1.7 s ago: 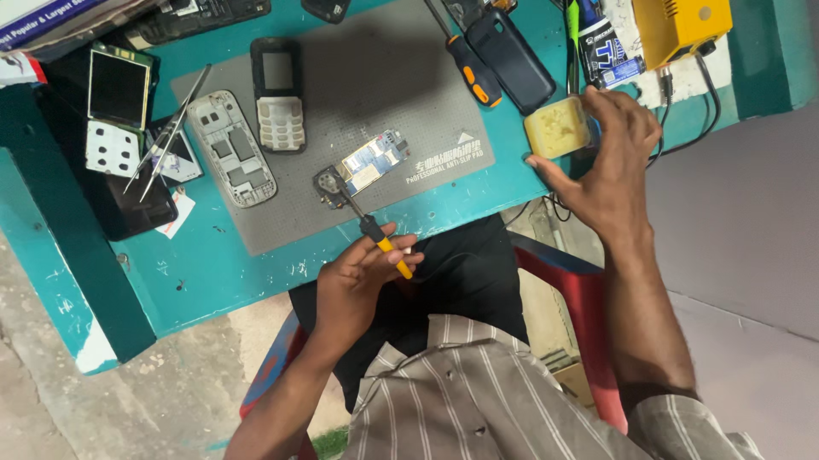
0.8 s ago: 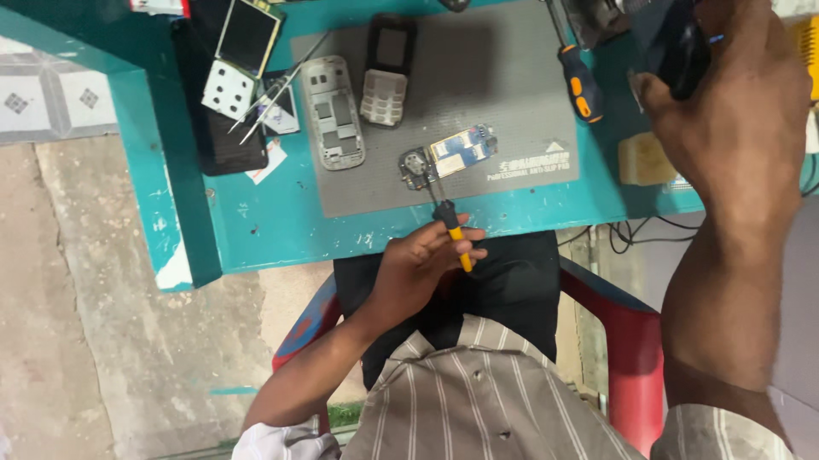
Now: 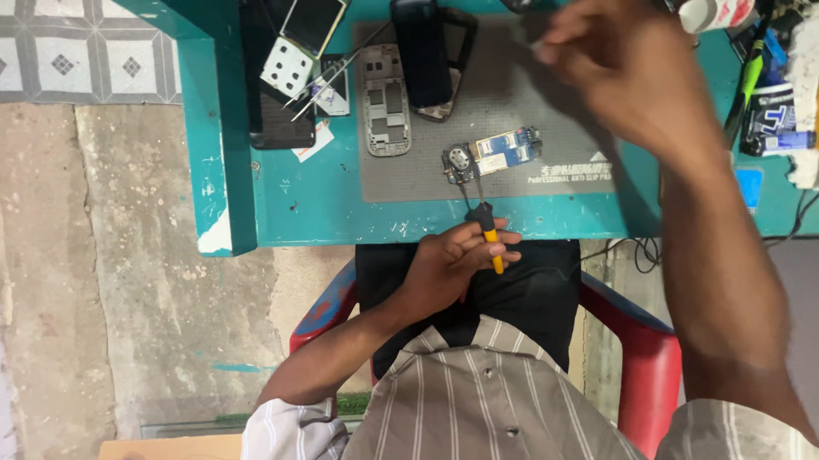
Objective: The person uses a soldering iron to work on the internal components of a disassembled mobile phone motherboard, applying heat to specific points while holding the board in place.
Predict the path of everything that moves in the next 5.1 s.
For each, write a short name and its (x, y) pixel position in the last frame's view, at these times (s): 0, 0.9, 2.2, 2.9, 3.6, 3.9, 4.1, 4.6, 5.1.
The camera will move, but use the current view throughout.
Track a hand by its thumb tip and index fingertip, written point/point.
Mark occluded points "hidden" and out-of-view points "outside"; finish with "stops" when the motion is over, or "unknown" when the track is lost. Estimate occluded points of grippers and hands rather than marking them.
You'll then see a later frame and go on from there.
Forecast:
metal scalpel blade: (685, 105) (685, 105) (693, 100) (704, 109) hidden hidden hidden (638, 206) (643, 211)
right hand: (565, 64)/(567, 36) (712, 146)/(761, 120) (720, 111)/(724, 89) (761, 144)/(739, 122) (692, 167)/(678, 137) (661, 195)/(659, 160) (655, 241)/(652, 200) (642, 234)/(665, 225) (655, 231)/(667, 230)

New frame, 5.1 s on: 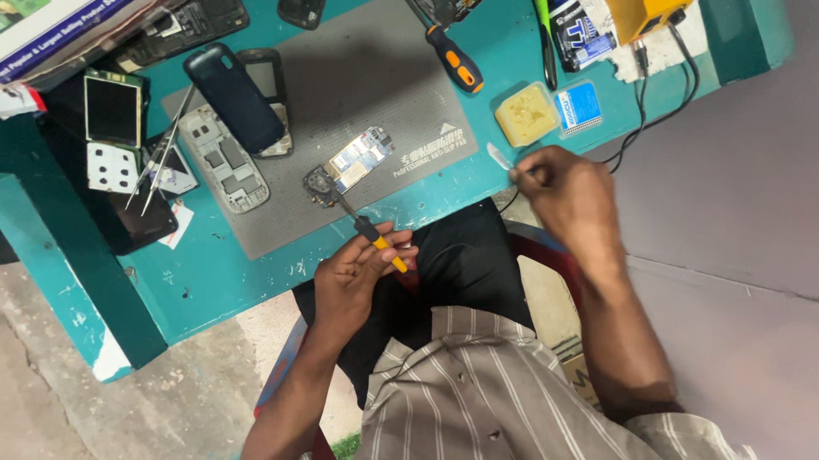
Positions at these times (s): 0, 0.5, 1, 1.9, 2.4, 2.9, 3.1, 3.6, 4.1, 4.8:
yellow and black soldering iron: (371, 233) (372, 234) (374, 234) (372, 235) (386, 235) (385, 235) (386, 236) (387, 237) (376, 246) (371, 241)
metal scalpel blade: (502, 160) (502, 154) (497, 174) (518, 174) (571, 122) (554, 116) (553, 119) (556, 124) (430, 170) (415, 150)
left hand: (387, 251)/(392, 226) (390, 252)/(392, 224) (390, 252)/(394, 226) (390, 253)/(394, 226) (401, 258)/(407, 234) (400, 258)/(406, 234) (400, 257)/(407, 234) (400, 259)/(406, 236) (394, 267)/(394, 241) (384, 259)/(385, 233)
right hand: (512, 175)/(524, 169) (508, 199)/(510, 163) (511, 195)/(517, 176) (538, 187)/(525, 171) (587, 124)/(587, 104) (576, 121)/(564, 114) (571, 124)/(561, 117) (577, 122)/(572, 116) (450, 179)/(450, 167) (431, 154)/(431, 140)

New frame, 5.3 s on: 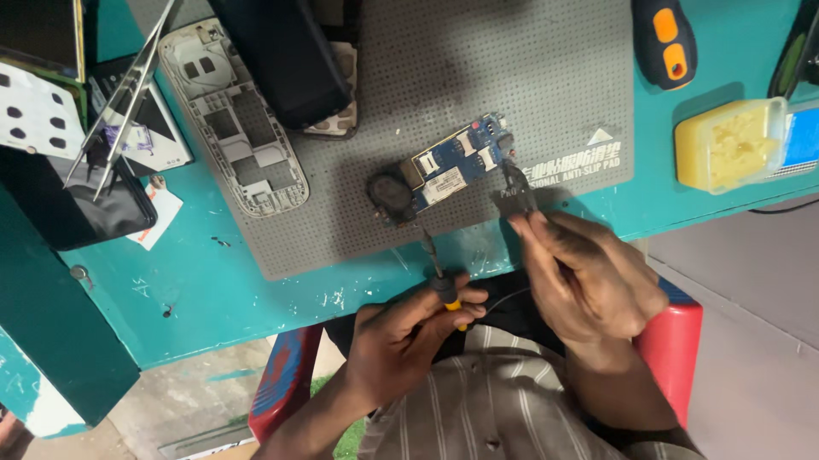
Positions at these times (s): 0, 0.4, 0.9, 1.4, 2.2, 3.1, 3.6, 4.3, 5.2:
metal scalpel blade: (518, 188) (517, 184) (520, 177) (518, 176) (519, 169) (529, 177) (519, 166) (516, 160) (533, 184)
right hand: (525, 212)/(547, 215) (512, 210)/(534, 212) (513, 208)/(533, 208) (511, 204)/(529, 207) (514, 194)/(532, 201) (524, 194)/(543, 204) (510, 188)/(528, 194) (509, 180)/(531, 200) (531, 202)/(552, 214)

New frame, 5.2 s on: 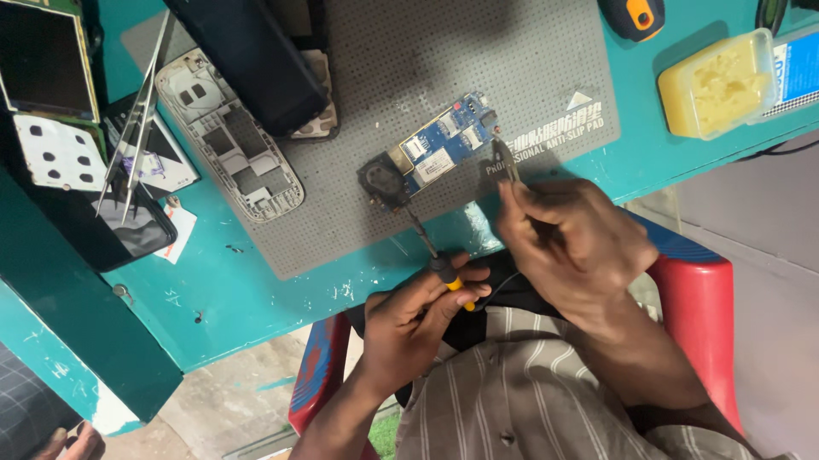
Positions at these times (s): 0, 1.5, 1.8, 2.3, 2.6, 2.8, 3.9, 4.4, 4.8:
yellow and black soldering iron: (444, 270) (512, 296) (545, 293) (588, 224) (595, 226) (595, 226) (588, 217) stops
metal scalpel blade: (507, 161) (726, 132) stops
blue phone motherboard: (431, 148) (431, 148) (431, 148) (431, 158) (436, 160) (437, 163) stops
left hand: (466, 296)/(464, 257) (523, 334)/(530, 286) (549, 347)/(526, 268) (433, 221)/(396, 167) (415, 214)/(380, 170) (415, 214)/(378, 175) (424, 220)/(386, 181) stops
right hand: (508, 179)/(527, 188) (620, 281)/(633, 273) (541, 318)/(530, 317) (575, 228)/(604, 218) (590, 229)/(610, 218) (593, 229)/(613, 217) (584, 216)/(603, 207) stops

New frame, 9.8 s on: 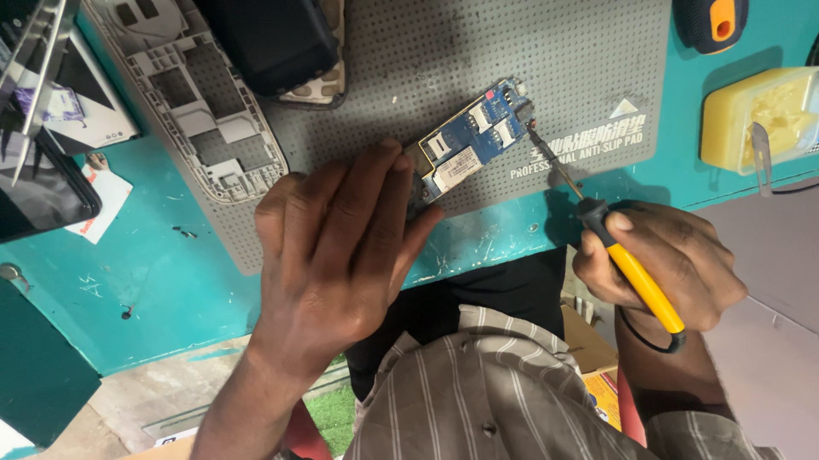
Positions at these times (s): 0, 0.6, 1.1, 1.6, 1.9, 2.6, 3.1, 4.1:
yellow and black soldering iron: (598, 222) (596, 223) (593, 222) (590, 221) (590, 221) (590, 221) (589, 219) (716, 225)
blue phone motherboard: (457, 146) (456, 147) (462, 155) (469, 159) (469, 160) (470, 159) (469, 158) (494, 182)
left hand: (437, 221)/(398, 171) (434, 221)/(396, 171) (449, 237)/(400, 192) (461, 244)/(414, 198) (461, 245)/(415, 199) (461, 243)/(417, 196) (459, 242)/(416, 195) (480, 215)/(531, 194)
right hand: (591, 222)/(618, 217) (593, 223)/(617, 216) (588, 226)/(611, 219) (583, 227)/(608, 218) (583, 227)/(608, 217) (580, 227)/(607, 218) (581, 224)/(608, 214) (705, 248)/(738, 218)

